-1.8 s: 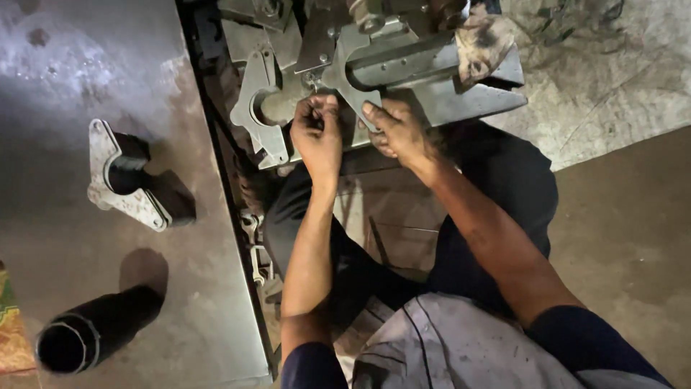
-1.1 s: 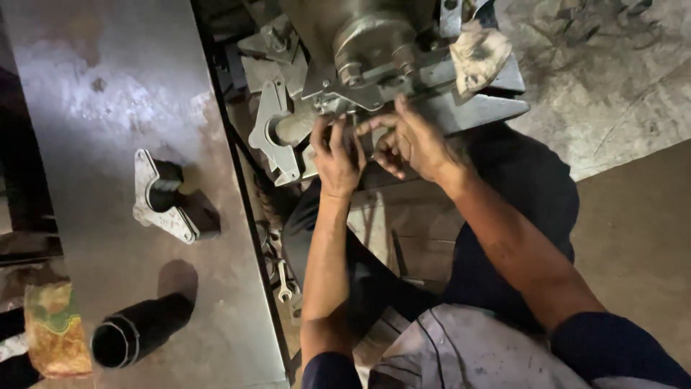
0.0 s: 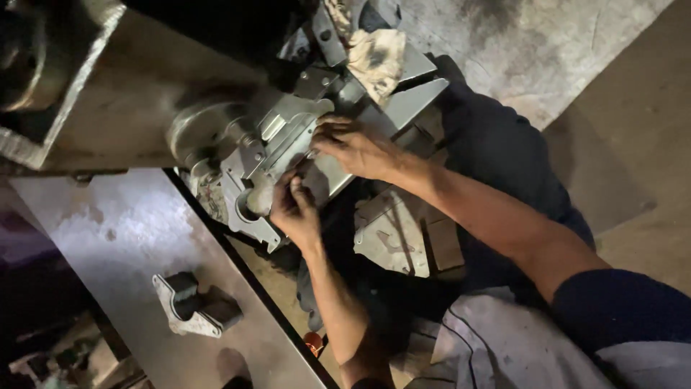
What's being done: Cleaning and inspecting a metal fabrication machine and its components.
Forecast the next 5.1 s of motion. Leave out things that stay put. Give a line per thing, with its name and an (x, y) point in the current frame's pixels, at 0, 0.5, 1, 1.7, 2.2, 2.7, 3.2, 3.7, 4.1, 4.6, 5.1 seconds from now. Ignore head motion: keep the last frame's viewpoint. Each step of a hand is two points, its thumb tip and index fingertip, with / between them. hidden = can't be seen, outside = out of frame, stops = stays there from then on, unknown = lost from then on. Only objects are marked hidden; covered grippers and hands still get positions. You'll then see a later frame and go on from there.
V-shaped metal bracket plate: (292, 138) (296, 139) (310, 144) outside outside outside stops
V-shaped metal bracket plate: hidden (231, 195) (242, 197) (265, 208) (277, 173) (276, 175) (273, 179) (293, 193) (298, 149) (303, 141) (308, 162)
left hand: (295, 179)/(296, 172) (229, 214)/(209, 223) (245, 216)/(243, 235) (268, 225)/(266, 224) (278, 191)/(292, 195) (287, 193)/(289, 195) (299, 197)/(275, 195) (281, 186)/(282, 180) (313, 183)/(312, 172) (242, 219)/(229, 227) (243, 221)/(244, 242)
right hand: (328, 148)/(316, 145) (324, 154)/(317, 148) (320, 152)/(308, 117) (403, 34)/(426, 18) (305, 178)/(314, 186) (302, 172)/(312, 182) (302, 161)/(296, 194) (325, 176)/(307, 177) (327, 162)/(318, 157) (327, 166)/(319, 156) (329, 141)/(313, 118)

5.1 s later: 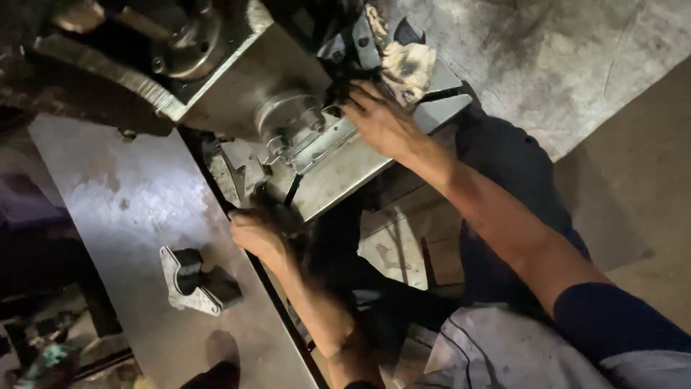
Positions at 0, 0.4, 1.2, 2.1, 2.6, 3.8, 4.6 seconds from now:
V-shaped metal bracket plate: (327, 140) (423, 16) hidden hidden hidden hidden hidden
V-shaped metal bracket plate: (248, 178) (277, 190) (280, 170) (271, 180) (294, 178) (302, 171) hidden
V-shaped metal bracket plate: hidden hidden hidden hidden hidden (258, 187) (312, 178)
left hand: (251, 194)/(249, 216) (276, 189)/(277, 193) (292, 164)/(300, 173) (313, 191)/(296, 183) (301, 174)/(297, 164) (264, 201)/(258, 220) (308, 176)/(313, 183)
right hand: (349, 124)/(339, 99) (420, 27)/(421, 29) (326, 166)/(327, 178) (323, 156)/(320, 186) (332, 182)/(325, 182) (330, 161)/(327, 135) (386, 120)/(383, 126)

